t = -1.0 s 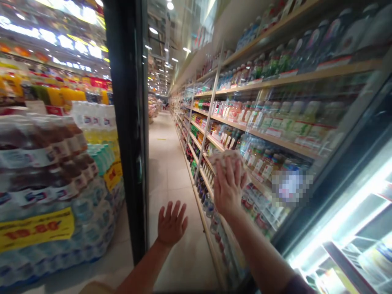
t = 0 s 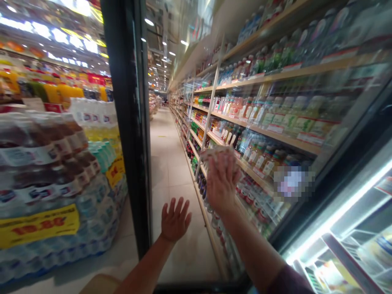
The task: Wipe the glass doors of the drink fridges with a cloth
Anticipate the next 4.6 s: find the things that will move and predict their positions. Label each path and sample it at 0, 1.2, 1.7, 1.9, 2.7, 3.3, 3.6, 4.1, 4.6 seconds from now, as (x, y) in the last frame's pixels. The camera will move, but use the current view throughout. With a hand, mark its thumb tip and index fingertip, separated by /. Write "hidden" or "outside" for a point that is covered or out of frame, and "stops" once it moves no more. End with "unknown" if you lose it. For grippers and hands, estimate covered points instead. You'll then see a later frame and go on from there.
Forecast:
beige cleaning cloth: (220, 161) (313, 159) (309, 165) (238, 191) (229, 206) (233, 194) (247, 176) (222, 197) (233, 191)
left hand: (189, 212)/(188, 202) (189, 210)/(188, 202) (190, 214)/(188, 206) (190, 215)/(189, 206) (186, 195)/(184, 183) (192, 182)/(192, 166) (193, 181)/(192, 165) unknown
right hand: (214, 171)/(216, 154) (297, 161)/(313, 149) (295, 170)/(309, 157) (233, 196)/(235, 181) (221, 214)/(217, 203) (221, 201)/(224, 187) (230, 190)/(234, 174) (215, 211)/(210, 200) (223, 204)/(221, 192)

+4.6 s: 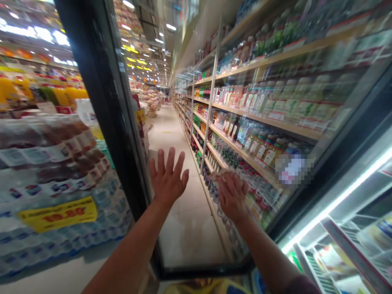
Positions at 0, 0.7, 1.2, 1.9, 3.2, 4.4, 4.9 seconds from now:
beige cleaning cloth: (229, 180) (268, 181) (293, 180) (255, 136) (252, 171) (290, 175) (248, 191)
right hand: (219, 192)/(216, 181) (252, 188)/(262, 177) (280, 183)/(296, 174) (237, 152)/(245, 132) (243, 172)/(255, 158) (273, 182)/(289, 171) (233, 198)/(244, 186)

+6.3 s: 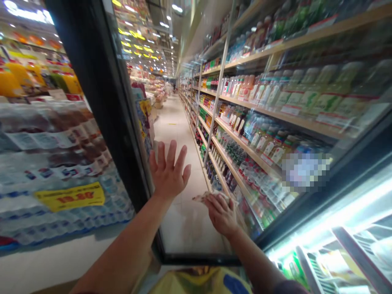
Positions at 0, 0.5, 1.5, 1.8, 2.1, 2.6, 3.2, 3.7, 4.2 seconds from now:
beige cleaning cloth: (216, 201) (250, 190) (293, 181) (305, 186) (319, 169) (271, 139) (224, 125) (295, 123) (308, 161)
left hand: (188, 165)/(185, 146) (189, 165)/(185, 148) (188, 166)/(184, 149) (187, 166)/(183, 150) (188, 167)/(184, 150) (188, 168)/(184, 152) stops
right hand: (212, 204)/(206, 196) (238, 191)/(240, 179) (276, 187)/(294, 177) (292, 191)/(312, 183) (299, 176)/(320, 165) (249, 155)/(265, 134) (209, 144)/(212, 117) (273, 132)/(294, 107) (296, 161)/(318, 148)

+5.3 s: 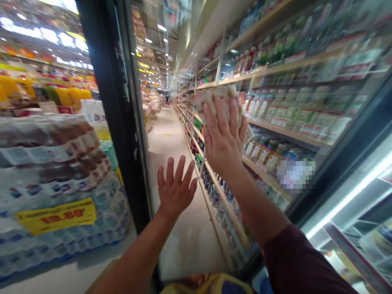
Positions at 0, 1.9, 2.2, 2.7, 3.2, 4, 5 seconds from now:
beige cleaning cloth: (222, 110) (302, 169) (273, 165) (242, 170) (224, 168) (234, 187) (254, 199)
left hand: (195, 178)/(194, 163) (191, 180)/(192, 165) (189, 179)/(191, 164) (187, 175)/(189, 162) (188, 175)/(188, 161) (190, 178)/(189, 163) (193, 179)/(192, 163)
right hand: (207, 135)/(206, 110) (283, 177)/(299, 164) (252, 175)/(266, 160) (230, 179)/(229, 164) (215, 181)/(212, 167) (225, 194)/(225, 181) (240, 200)/(247, 189)

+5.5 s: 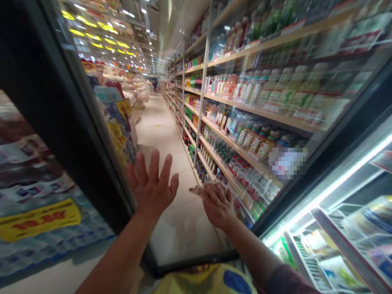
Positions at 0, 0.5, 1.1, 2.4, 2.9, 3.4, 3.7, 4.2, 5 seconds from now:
beige cleaning cloth: (211, 192) (215, 191) (205, 195) (192, 182) (157, 162) (162, 175) (160, 181) (156, 177) (174, 174)
left hand: (175, 175)/(169, 158) (176, 172)/(171, 156) (178, 167)/(173, 149) (195, 210)/(198, 188) (173, 163)/(161, 140) (176, 179)/(176, 163) (174, 183)/(163, 168) (170, 181)/(158, 167) (184, 179)/(180, 164)
right hand: (207, 199)/(203, 187) (209, 198)/(207, 186) (200, 204)/(191, 198) (198, 201)/(200, 180) (224, 188)/(233, 177) (225, 188)/(230, 175) (224, 187)/(229, 175) stops

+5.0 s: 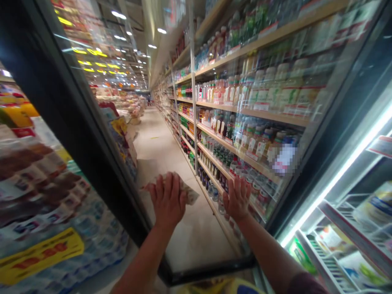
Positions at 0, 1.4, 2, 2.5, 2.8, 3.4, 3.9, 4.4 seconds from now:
beige cleaning cloth: (171, 189) (195, 159) (164, 148) (153, 165) (174, 203) (174, 207) (169, 214) (171, 215)
left hand: (183, 192)/(176, 178) (211, 165)/(210, 145) (183, 157)/(176, 132) (172, 169)/(161, 148) (184, 201)/(182, 188) (184, 206)/(183, 194) (178, 210)/(174, 199) (179, 213)/(175, 202)

